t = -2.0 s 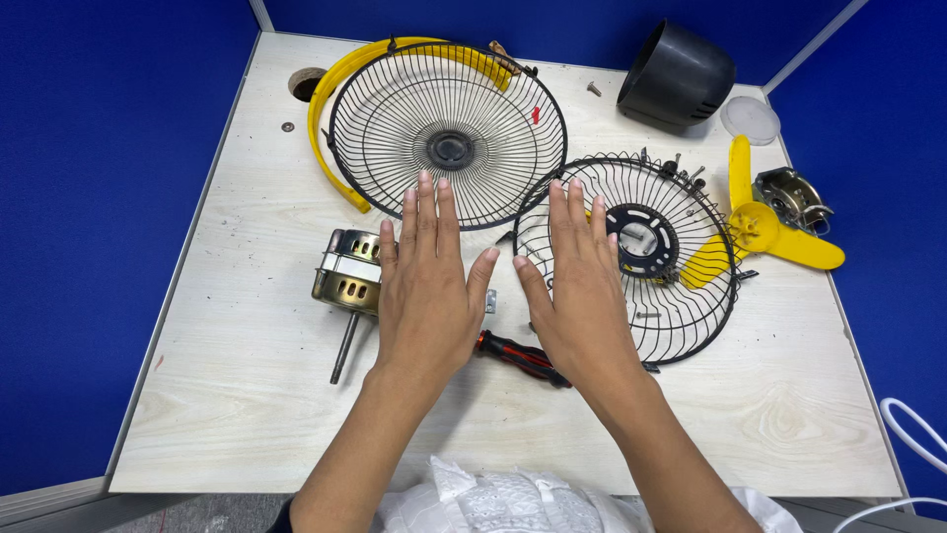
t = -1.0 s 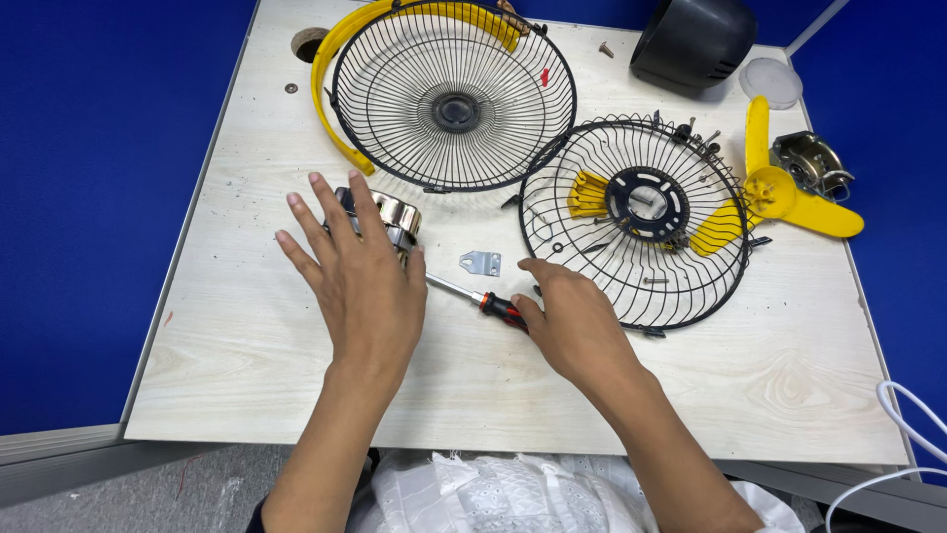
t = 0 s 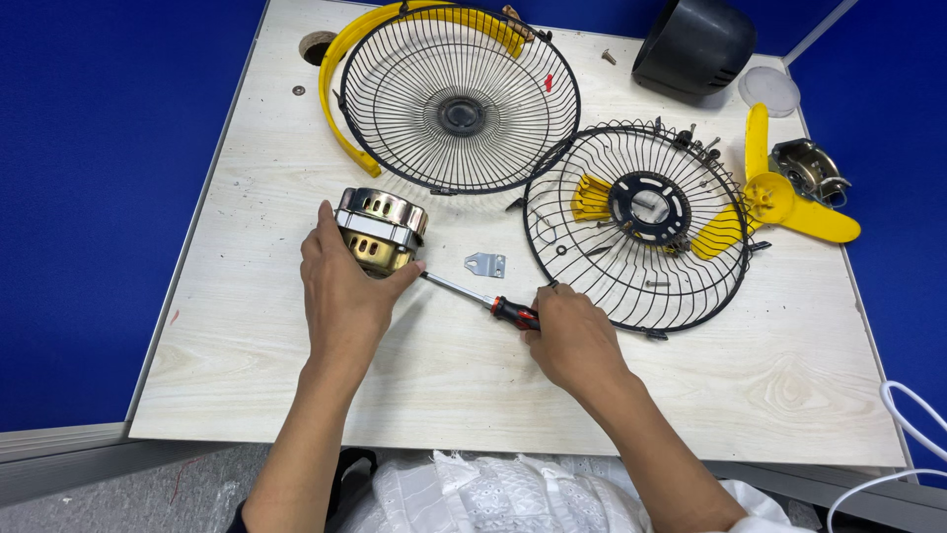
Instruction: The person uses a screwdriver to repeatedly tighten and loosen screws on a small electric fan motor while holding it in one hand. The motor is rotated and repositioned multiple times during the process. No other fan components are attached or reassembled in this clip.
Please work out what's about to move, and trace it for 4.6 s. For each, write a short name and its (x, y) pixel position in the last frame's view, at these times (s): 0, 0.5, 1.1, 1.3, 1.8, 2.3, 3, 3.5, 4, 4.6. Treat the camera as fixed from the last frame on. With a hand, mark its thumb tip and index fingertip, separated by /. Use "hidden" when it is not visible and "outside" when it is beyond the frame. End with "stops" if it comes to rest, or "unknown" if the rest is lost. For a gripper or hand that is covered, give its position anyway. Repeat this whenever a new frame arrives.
metal fan motor with shaft: (379, 231) (379, 243) (381, 238) (382, 240) (382, 240) (386, 243) (386, 244) (386, 245) (382, 227) (415, 215)
red and black screwdriver: (509, 311) (545, 292) (546, 293) (541, 291) (531, 269) (541, 265) (547, 271) (532, 271) (542, 257) (564, 237)
left hand: (427, 271)/(323, 210) (401, 225)/(341, 215) (383, 194)/(362, 238) (374, 186)/(358, 239) (374, 184)/(368, 241) (378, 190)/(379, 240) (333, 182)/(399, 228) (349, 208)/(391, 234) (354, 188)/(356, 194) (412, 223)/(386, 170)
right hand: (525, 341)/(543, 321) (562, 306)/(575, 324) (557, 305)/(576, 327) (553, 305)/(573, 329) (556, 279)/(554, 313) (566, 276)/(559, 303) (570, 282)/(566, 311) (556, 279)/(554, 306) (568, 269)/(564, 297) (590, 255)/(583, 280)

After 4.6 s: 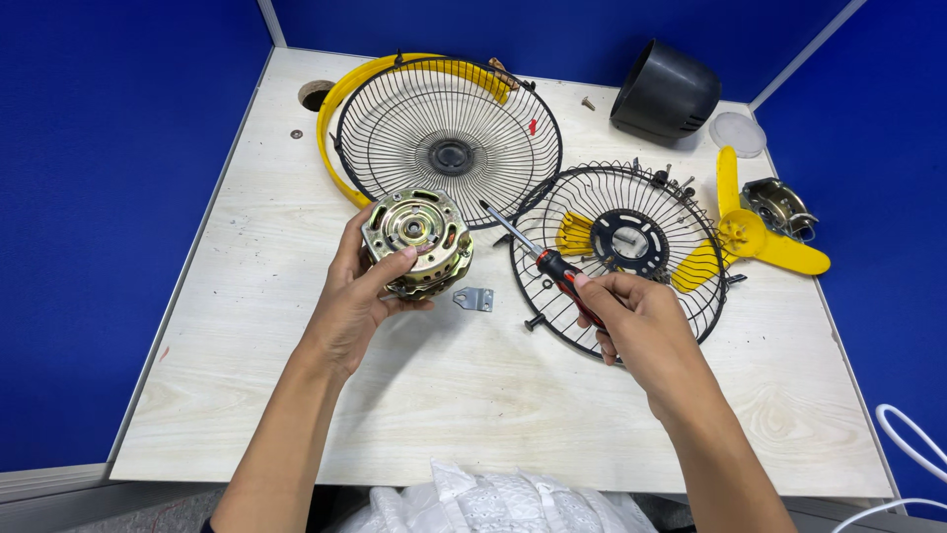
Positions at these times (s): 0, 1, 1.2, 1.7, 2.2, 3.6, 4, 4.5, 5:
metal fan motor with shaft: (417, 241) (413, 226) (414, 232) (423, 243) (421, 245) (362, 227) stops
red and black screwdriver: (552, 264) (585, 246) (584, 240) (589, 221) (561, 208) (515, 224) (496, 220) (484, 209) (465, 184)
left hand: (411, 250)/(386, 202) (416, 239)/(381, 193) (421, 245)/(377, 201) (427, 254)/(387, 213) (427, 255)/(385, 216) (362, 230)/(330, 191) stops
right hand: (579, 282)/(572, 306) (623, 221)/(650, 202) (627, 211)/(652, 198) (646, 186)/(668, 173) (604, 171)/(639, 146) (560, 205)/(577, 196) (539, 200)/(561, 187) (519, 184)/(537, 163) (471, 141)/(530, 165)

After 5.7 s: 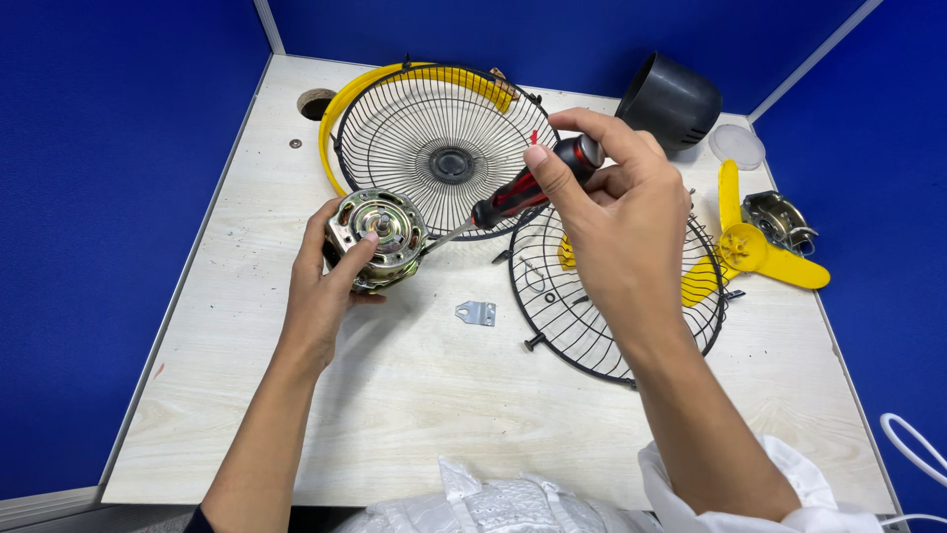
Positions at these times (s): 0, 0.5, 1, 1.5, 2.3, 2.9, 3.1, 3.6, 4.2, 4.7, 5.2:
red and black screwdriver: (500, 204) (500, 194) (493, 193) (490, 201) (486, 201) (485, 189) (490, 189) (481, 195) (482, 188) (477, 192) (490, 189)
right hand: (532, 159)/(548, 123) (559, 160)/(573, 102) (547, 141)/(574, 106) (520, 144)/(534, 136) (544, 141)/(559, 88) (566, 126)/(548, 94) (549, 123)/(544, 97) (510, 154)/(532, 112) (526, 150)/(544, 97) (490, 156)/(577, 76) (497, 150)/(534, 127)

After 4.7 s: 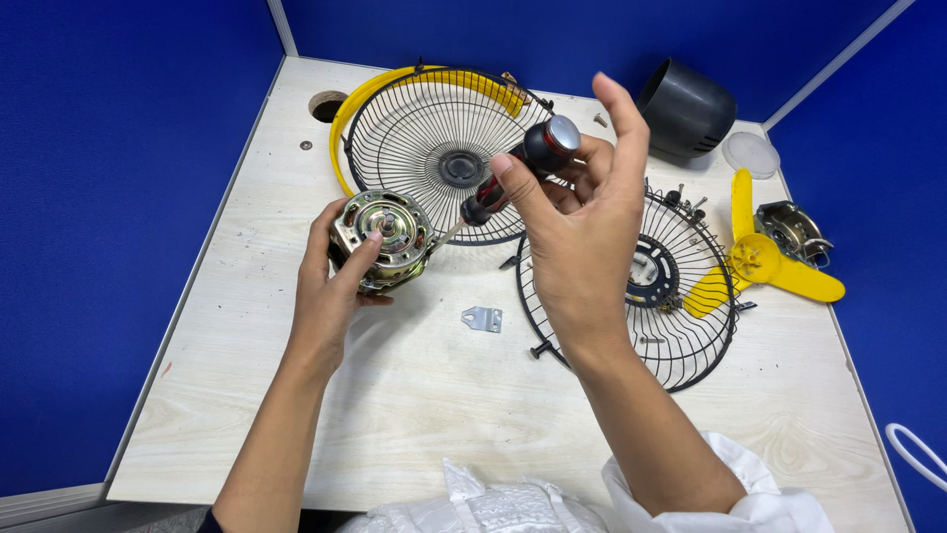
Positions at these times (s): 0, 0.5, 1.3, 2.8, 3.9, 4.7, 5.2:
red and black screwdriver: (487, 198) (500, 195) (493, 197) (515, 187) (505, 322) (473, 330) (472, 328)
right hand: (501, 163)/(590, 84) (508, 156)/(545, 134) (494, 159)/(520, 159) (537, 146)/(577, 111) (436, 249)/(450, 253) (447, 231)/(422, 265) (435, 238)/(424, 262)

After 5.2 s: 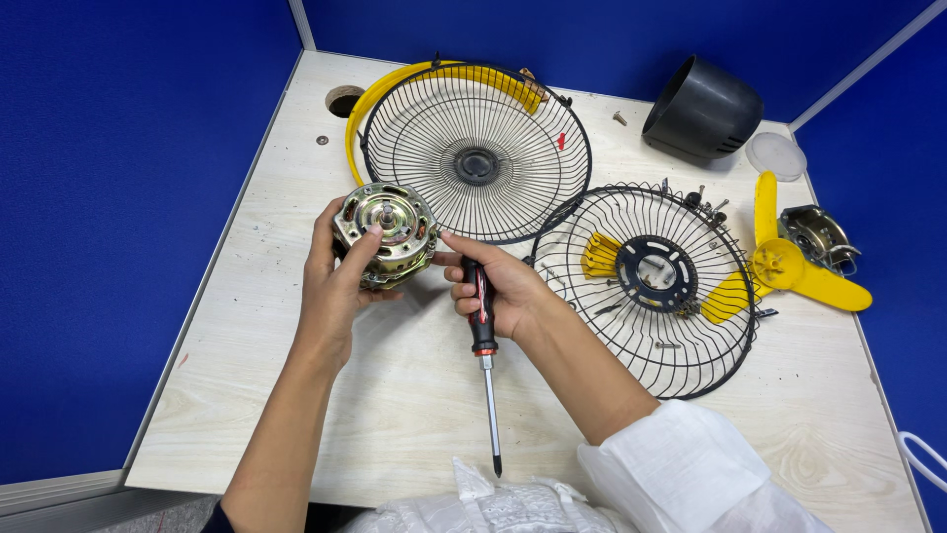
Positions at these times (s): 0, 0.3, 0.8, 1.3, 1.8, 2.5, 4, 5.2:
metal fan motor with shaft: (386, 232) (388, 232) (380, 233) (365, 253) (374, 256) (383, 256) (384, 258) (379, 264)
red and black screwdriver: (482, 326) (473, 326) (472, 324) (500, 311) (428, 277) (448, 266) (440, 275) (433, 269)
left hand: (378, 229)/(355, 198) (383, 231)/(357, 198) (358, 224)/(351, 204) (320, 253)/(371, 241) (332, 257)/(377, 250) (339, 251)/(384, 251) (341, 253)/(386, 252) (340, 267)/(391, 261)
right hand: (448, 234)/(437, 258) (441, 241)/(438, 257) (443, 227)/(432, 251) (429, 245)/(435, 250) (409, 287)/(409, 232) (430, 280)/(426, 235) (424, 286)/(423, 230) (419, 289)/(415, 229)

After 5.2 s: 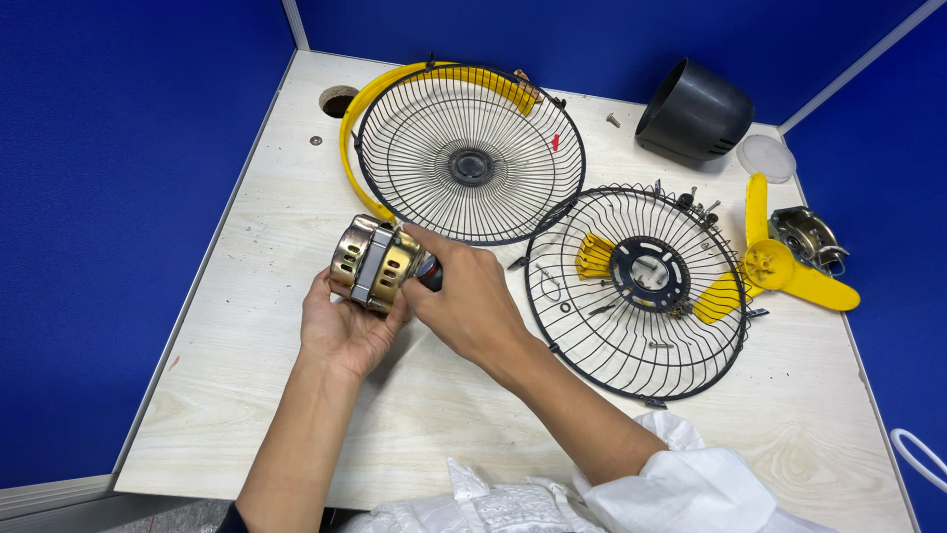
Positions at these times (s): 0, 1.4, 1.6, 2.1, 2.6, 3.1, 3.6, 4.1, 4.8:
metal fan motor with shaft: (374, 265) (373, 262) (374, 257) (394, 257) (410, 261) (405, 264) (386, 265) (370, 243) (378, 258)
red and black screwdriver: (429, 271) (460, 251) (462, 252) (490, 316) (477, 303) (467, 305) (454, 274) (478, 239) (450, 273)
small metal nut: hidden hidden hidden (381, 314) (348, 315) (313, 317) (277, 319) stops
left hand: (335, 268)/(387, 263) (332, 272)/(378, 253) (335, 272)/(380, 256) (348, 261)/(408, 274) (281, 306)/(271, 248) (319, 271)/(287, 251) (380, 233)/(364, 239) (420, 262)/(333, 209) (426, 285)/(342, 227)
right hand: (415, 291)/(411, 231) (431, 250)/(436, 236) (413, 254)/(434, 229) (391, 286)/(430, 248) (408, 277)/(435, 276) (405, 280)/(424, 272) (394, 309)/(426, 238) (438, 245)/(439, 239) (434, 279)/(437, 269)

